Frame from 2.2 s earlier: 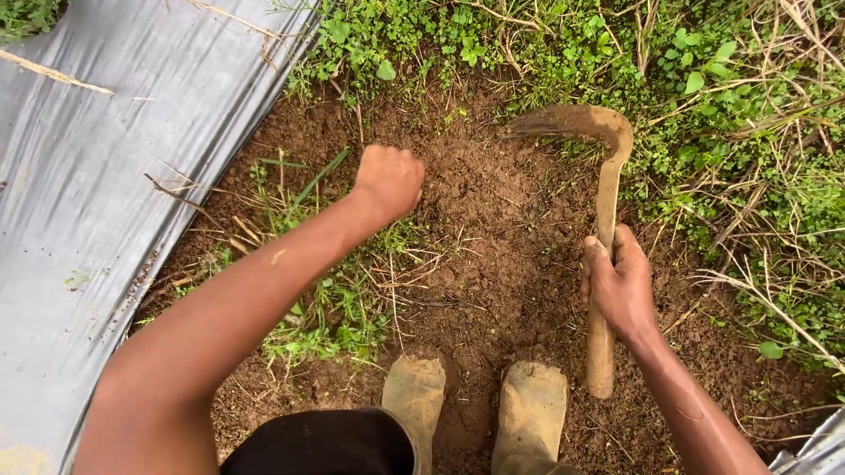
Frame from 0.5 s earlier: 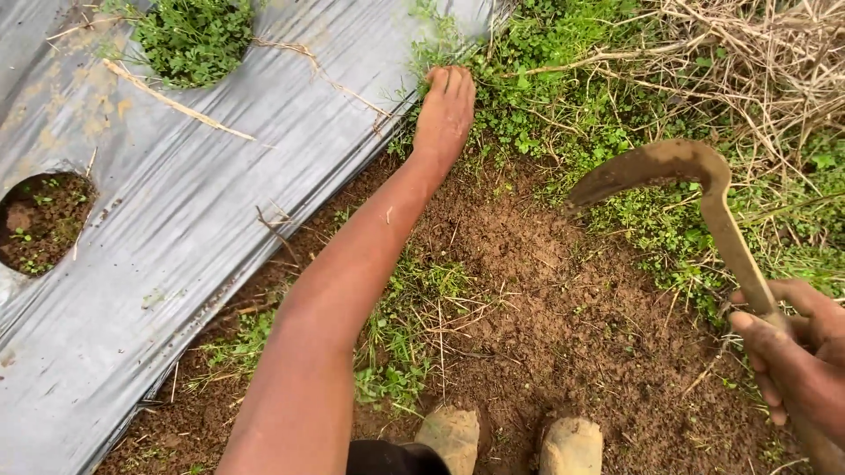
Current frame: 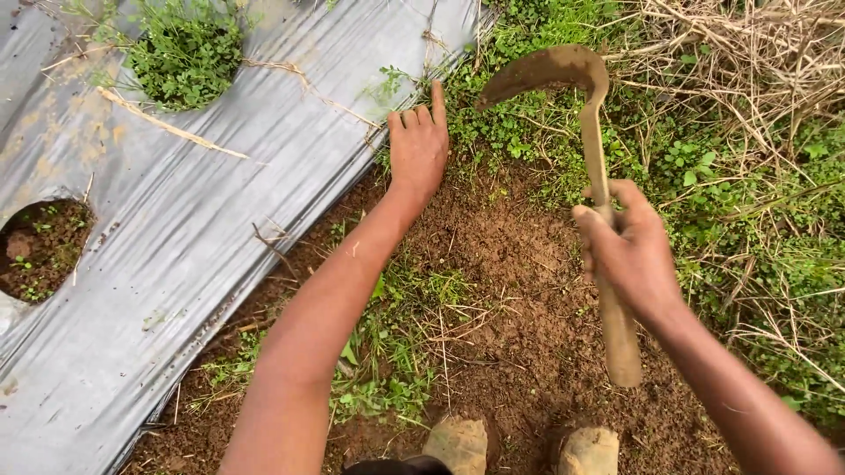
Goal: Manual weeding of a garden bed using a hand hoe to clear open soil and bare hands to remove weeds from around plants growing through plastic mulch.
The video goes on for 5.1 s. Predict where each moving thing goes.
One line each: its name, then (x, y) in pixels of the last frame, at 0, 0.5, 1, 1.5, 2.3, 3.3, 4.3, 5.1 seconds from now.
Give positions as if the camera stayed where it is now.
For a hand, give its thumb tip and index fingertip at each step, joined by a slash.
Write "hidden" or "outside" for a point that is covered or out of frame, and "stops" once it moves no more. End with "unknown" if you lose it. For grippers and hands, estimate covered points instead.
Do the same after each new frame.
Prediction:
curved hand hoe with wooden handle: (593, 152) (583, 148) (590, 149) (576, 152) (578, 152) (569, 203) (562, 169) (526, 181)
bunch of grassy green weeds: (407, 95) (407, 123) (405, 128) (400, 129) (401, 128) (414, 131) (433, 224) (425, 230)
left hand: (430, 136)/(435, 81) (430, 145)/(435, 143) (429, 152)/(433, 147) (434, 146)/(433, 138) (427, 143)/(431, 135) (429, 142)/(431, 139) (455, 255)/(448, 233) (421, 196)/(415, 185)
right hand: (583, 215)/(585, 202) (530, 202)/(531, 187) (534, 201)/(531, 189) (540, 205)/(534, 194) (550, 209)/(544, 207) (556, 258)/(548, 256) (537, 214)/(531, 214) (528, 220)/(522, 228)

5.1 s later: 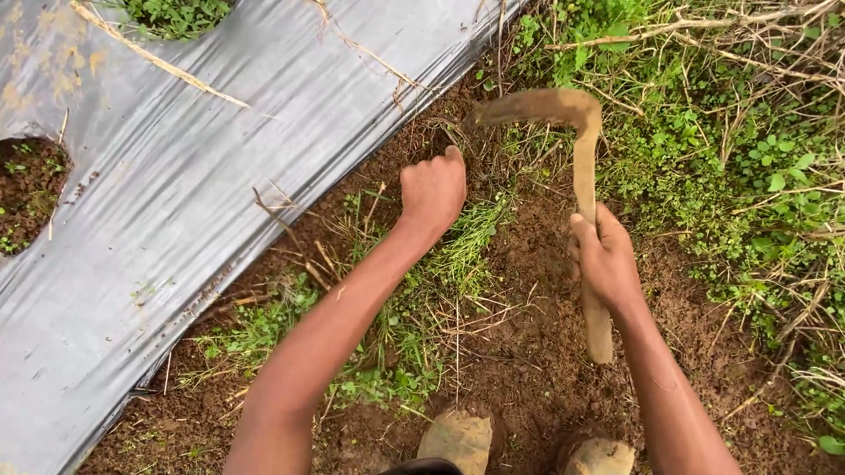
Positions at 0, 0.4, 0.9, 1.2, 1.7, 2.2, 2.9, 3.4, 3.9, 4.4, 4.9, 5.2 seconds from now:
curved hand hoe with wooden handle: (584, 172) (569, 179) (569, 166) (551, 175) (648, 185) (658, 211) (644, 221) (748, 205) (523, 290) (548, 271) (565, 205) (533, 287)
left hand: (452, 175)/(446, 161) (458, 198)/(461, 185) (463, 212)/(456, 207) (455, 203)/(445, 190) (496, 241)/(478, 221) (469, 232)/(487, 229) (493, 256)/(501, 231) (460, 282)/(443, 260) (484, 295)/(488, 240) (429, 305)/(449, 289) (443, 324)/(452, 290) (471, 296)/(468, 261)
right hand: (579, 219)/(569, 227) (567, 222)/(559, 229) (569, 211)/(559, 218) (562, 217)/(552, 218) (627, 233)/(625, 244) (636, 264)/(628, 266) (622, 281)/(616, 281) (711, 256)/(720, 268) (515, 327)/(513, 340) (547, 327)/(541, 326) (551, 242)/(541, 241) (539, 337)/(534, 327)

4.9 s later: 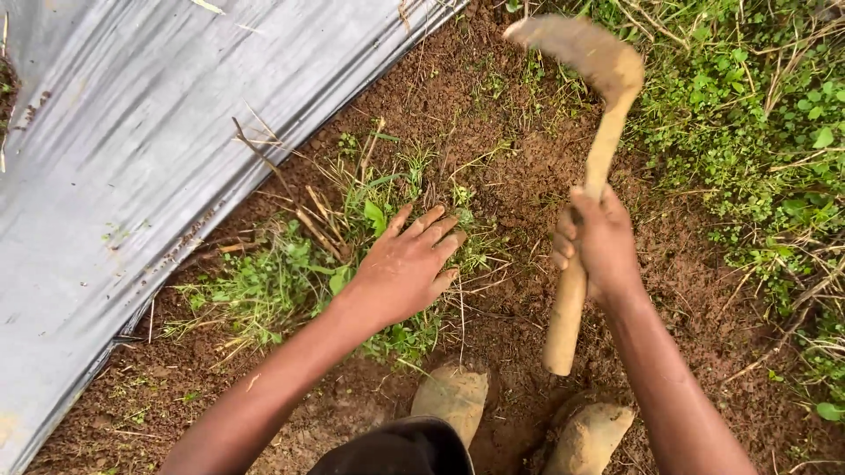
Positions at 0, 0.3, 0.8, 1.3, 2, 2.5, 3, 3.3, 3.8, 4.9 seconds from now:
curved hand hoe with wooden handle: (603, 148) (549, 242) (669, 171) (687, 153) (654, 129) stops
long pale dry stalk: (207, 5) (207, 5) (207, 5) (207, 5) (207, 5) outside (347, 212) (328, 220) stops
tuft of small-leaved weeds: hidden hidden hidden outside outside outside outside outside outside (292, 240)
left hand: (450, 278)/(461, 242) (482, 249)/(480, 211) (455, 228)/(432, 188) (246, 71)/(220, 42) (169, 17)/outside outside (234, 227)/(226, 197) (270, 174)/(250, 141) (94, 17)/(74, 1) outside
right hand: (575, 193)/(564, 191) (549, 296)/(544, 285) (649, 220)/(642, 233) (700, 206)/(728, 189) outside outside outside outside outside (299, 214)/(258, 203)

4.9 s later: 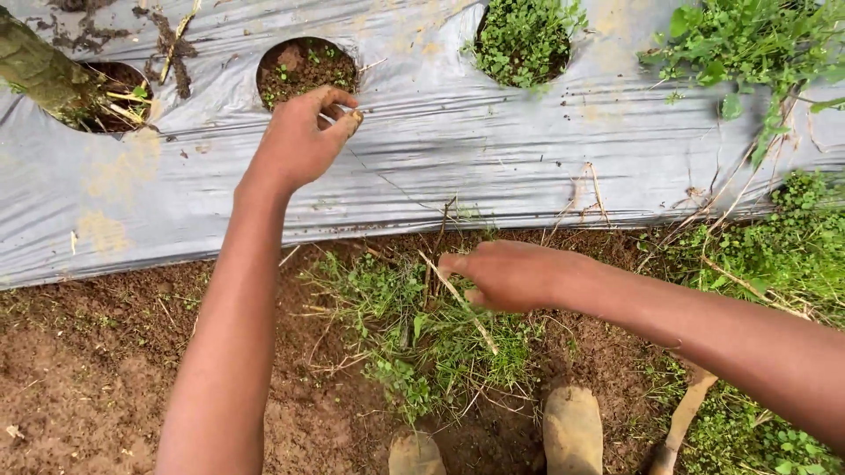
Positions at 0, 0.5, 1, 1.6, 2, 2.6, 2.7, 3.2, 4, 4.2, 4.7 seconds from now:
thin crooked dry twig: (593, 189) (593, 189) (593, 189) (593, 189) (593, 189) (593, 189) (593, 189) (570, 218) (462, 232) (468, 235) (469, 238)
thin wiry stem: (363, 161) (377, 166) (378, 163) (377, 169) (366, 189) (363, 189) (367, 186) (386, 192) hidden hidden hidden
small sprig of green weeds: (526, 69) (526, 69) (521, 58) (473, 232) (472, 264) (472, 264) (472, 264) hidden hidden hidden hidden
left hand: (356, 117)/(360, 109) (372, 107)/(374, 101) (382, 100)/(380, 94) (354, 112)/(351, 111) (365, 142)/(346, 151) (368, 137)/(347, 144) (370, 135)/(351, 142) (399, 139)/(401, 130) (490, 106)/(494, 97) (423, 76)/(415, 70) (478, 93)/(468, 77)
right hand: (477, 299)/(447, 270) (526, 97)/(567, 75) (531, 80)/(523, 89) (497, 221)/(482, 193) unknown

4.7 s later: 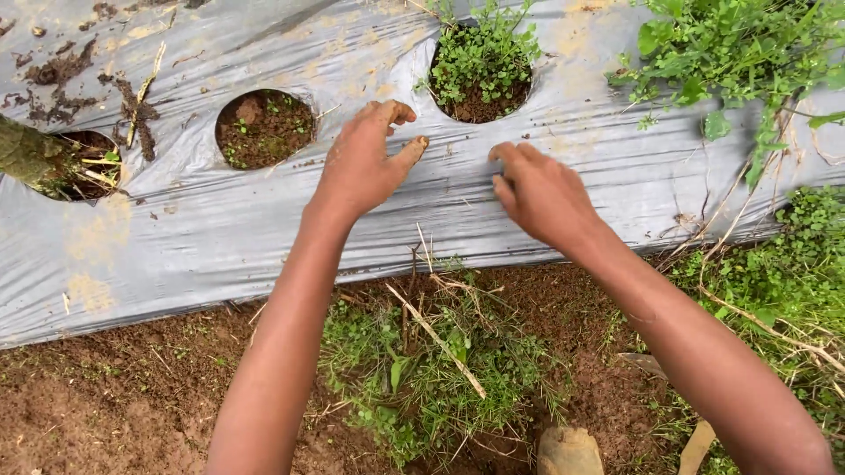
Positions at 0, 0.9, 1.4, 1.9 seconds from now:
left hand: (422, 141)/(412, 123) (467, 96)/(467, 48) (442, 116)/(413, 73) (441, 109)/(444, 86)
right hand: (497, 182)/(490, 160) (532, 75)/(526, 79) (542, 71)/(547, 85) (453, 309)/(449, 284)

